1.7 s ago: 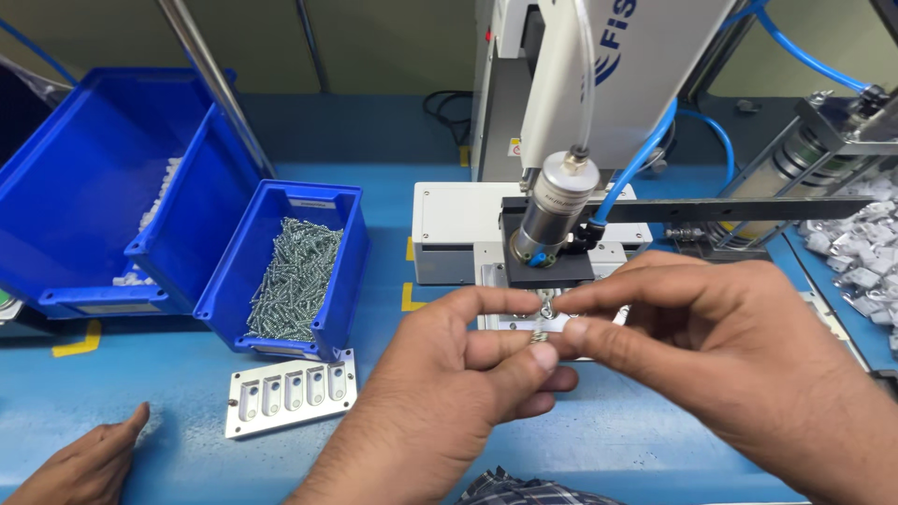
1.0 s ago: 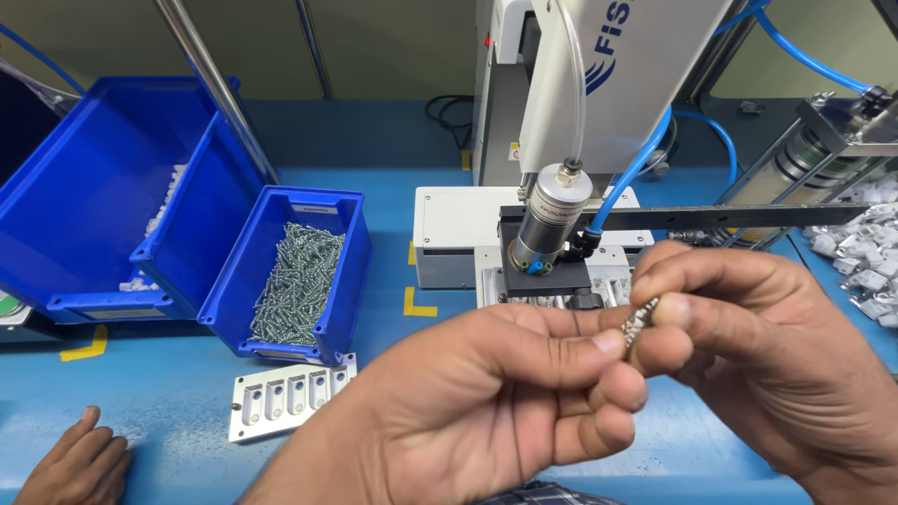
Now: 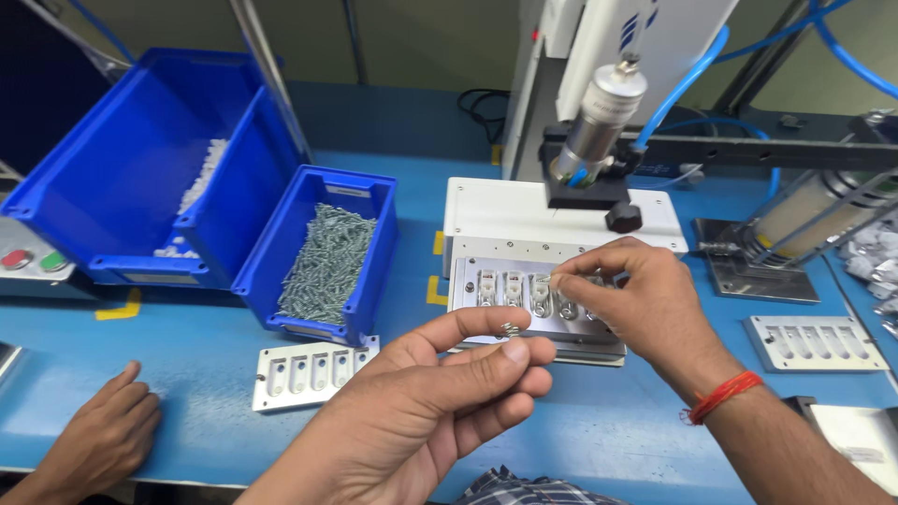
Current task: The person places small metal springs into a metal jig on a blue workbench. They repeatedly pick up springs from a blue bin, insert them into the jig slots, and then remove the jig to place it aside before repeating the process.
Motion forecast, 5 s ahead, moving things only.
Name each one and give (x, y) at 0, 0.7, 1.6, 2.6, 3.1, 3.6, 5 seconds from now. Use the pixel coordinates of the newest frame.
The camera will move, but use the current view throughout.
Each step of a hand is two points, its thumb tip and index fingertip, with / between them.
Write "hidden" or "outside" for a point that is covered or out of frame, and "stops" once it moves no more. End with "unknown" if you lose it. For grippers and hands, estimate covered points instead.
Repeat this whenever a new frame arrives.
metal jig loaded with white parts: (540, 296) (540, 296) (540, 296) (540, 296) (540, 296) (540, 296) (270, 274)
few small metal springs: (511, 331) (398, 331) (384, 283) (418, 298) hidden hidden hidden
left hand: (506, 343)/(520, 326) (402, 333)/(420, 334) (390, 283)/(411, 287) (407, 295)/(428, 320) (394, 283)/(417, 300) (358, 364)/(371, 375) (273, 396)/(234, 364)
right hand: (558, 286)/(560, 275) (482, 284)/(486, 271) (467, 271)/(471, 260) (431, 311)/(426, 297) (420, 285)/(422, 273) (424, 278)/(429, 266) (249, 337)/(246, 284)

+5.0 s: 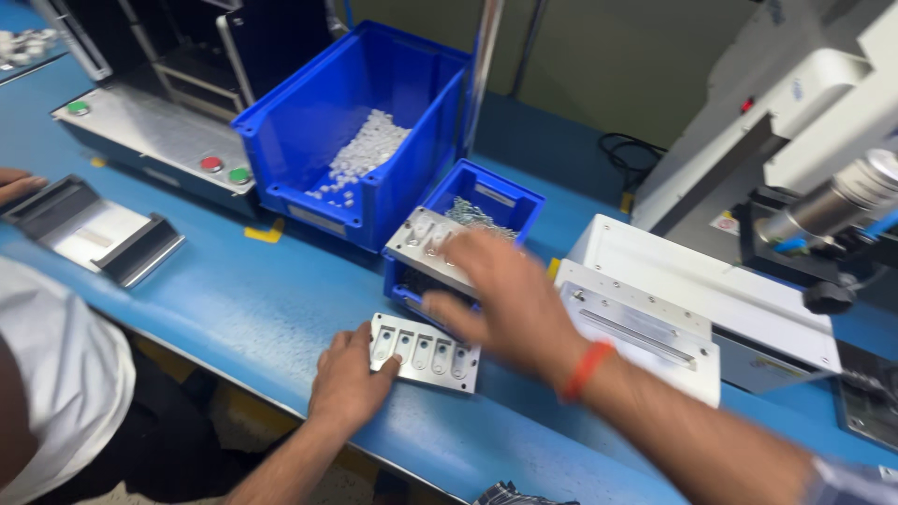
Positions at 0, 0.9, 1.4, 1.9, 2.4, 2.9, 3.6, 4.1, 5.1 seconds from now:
metal jig loaded with white parts: (446, 252) (314, 195) hidden hidden hidden hidden hidden hidden hidden
empty five-slot metal jig plate: (424, 353) (647, 447) (835, 466) (827, 463) stops
left hand: (393, 363)/(362, 321) (503, 438)/(500, 412) (464, 359)/(469, 341) (468, 284)/(478, 258) (459, 284)/(465, 270) (459, 243)/(462, 237) (419, 226)/(449, 224) (438, 212)/(456, 211) (453, 225)/(451, 220)
right hand: (435, 307)/(446, 258) (689, 501)/(658, 455) outside/(793, 463) outside outside stops

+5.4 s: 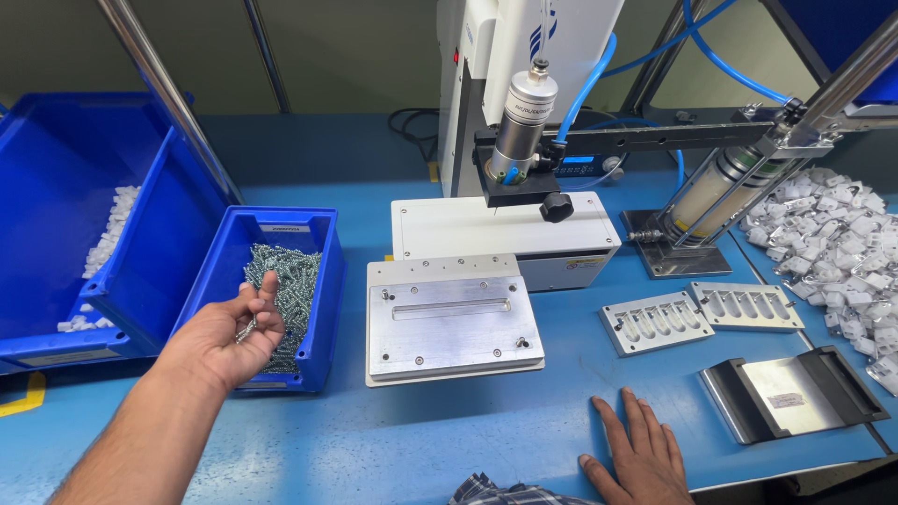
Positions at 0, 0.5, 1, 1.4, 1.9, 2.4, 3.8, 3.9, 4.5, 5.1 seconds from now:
metal jig loaded with white parts: hidden hidden hidden hidden hidden (814, 387) (463, 315) stops
handful of small metal springs: (248, 325) (237, 324) (244, 332) (244, 301) (252, 307) (307, 470) outside outside outside outside
left hand: (256, 293)/(253, 288) (225, 322)/(244, 304) (228, 326)/(246, 310) (221, 281)/(248, 274) (225, 284)/(246, 283) (296, 434)/(319, 444) (323, 482)/(343, 461) (328, 478)/(347, 459) (360, 463)/(371, 452) (378, 464)/(391, 453)
right hand: (586, 458)/(601, 406) (587, 459)/(600, 407) (586, 457)/(600, 406) (587, 457)/(601, 406) (588, 459)/(602, 406) (630, 449)/(629, 430) (464, 371)/(440, 276) (465, 371)/(439, 277) (598, 185)/(591, 171) (614, 188)/(615, 189)

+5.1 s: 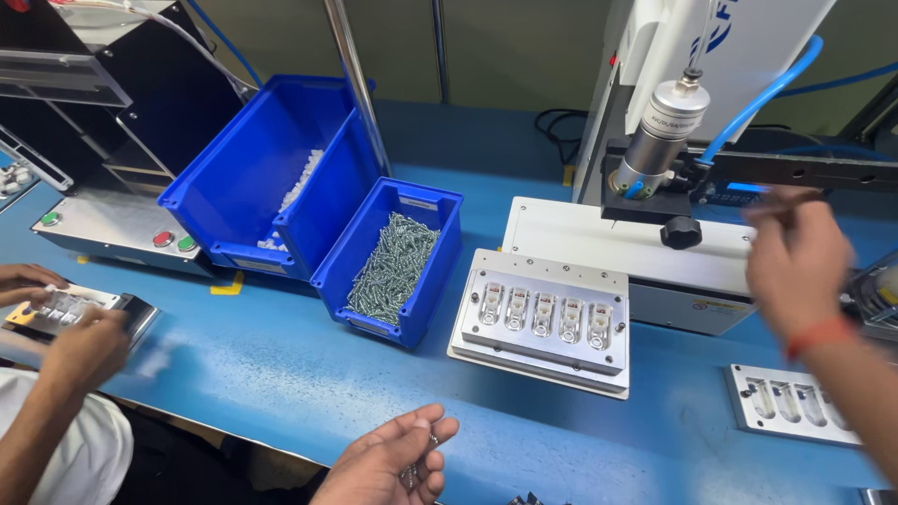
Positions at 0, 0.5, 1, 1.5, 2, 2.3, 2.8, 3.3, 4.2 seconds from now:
empty five-slot metal jig plate: (800, 404) (860, 405) outside stops
handful of small metal springs: (417, 463) (441, 434) (433, 339) (469, 320) (476, 330) (479, 345) (465, 358) (475, 355) (494, 356)
left hand: (420, 420)/(436, 418) (447, 393)/(464, 404) (428, 299)/(439, 326) (443, 261)/(527, 254) (446, 272)/(531, 284) (452, 289)/(524, 302) (463, 304)/(500, 329) (485, 299)/(540, 299) (490, 295)/(547, 323)
right hand: (760, 215)/(762, 217) (773, 405)/(784, 367) (738, 419)/(747, 403) (525, 389)/(539, 313) (480, 376)/(495, 323) (489, 378)/(493, 344) (495, 378)/(501, 366) (563, 314)/(559, 323) (594, 323)/(603, 302)

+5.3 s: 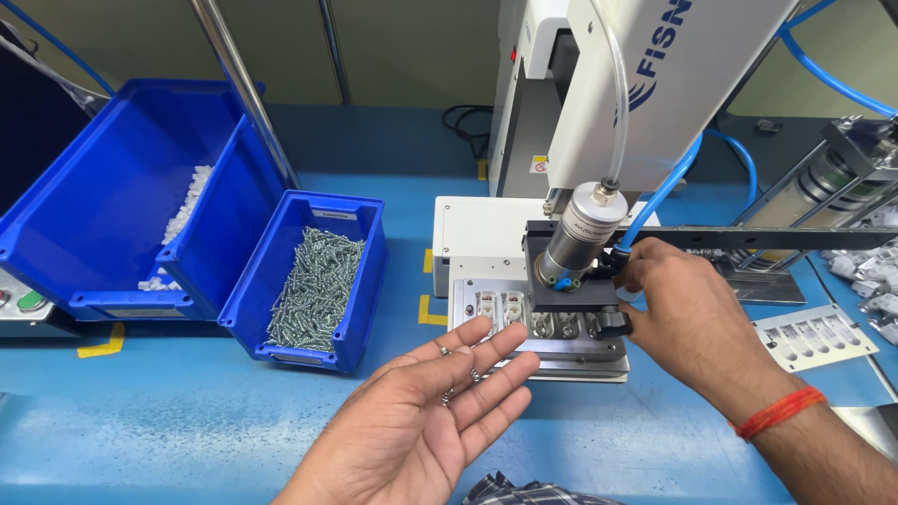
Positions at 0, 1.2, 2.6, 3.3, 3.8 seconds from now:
handful of small metal springs: (455, 379) (508, 428) (556, 355) (523, 355) (470, 362)
left hand: (463, 345)/(481, 331) (531, 383)/(558, 387) (562, 362)/(579, 365) (532, 343)/(546, 345) (480, 382)/(476, 349)
right hand: (617, 308)/(624, 288) (650, 295)/(654, 276) (597, 389)/(586, 366) (658, 293)/(663, 277) (633, 302)/(627, 281)

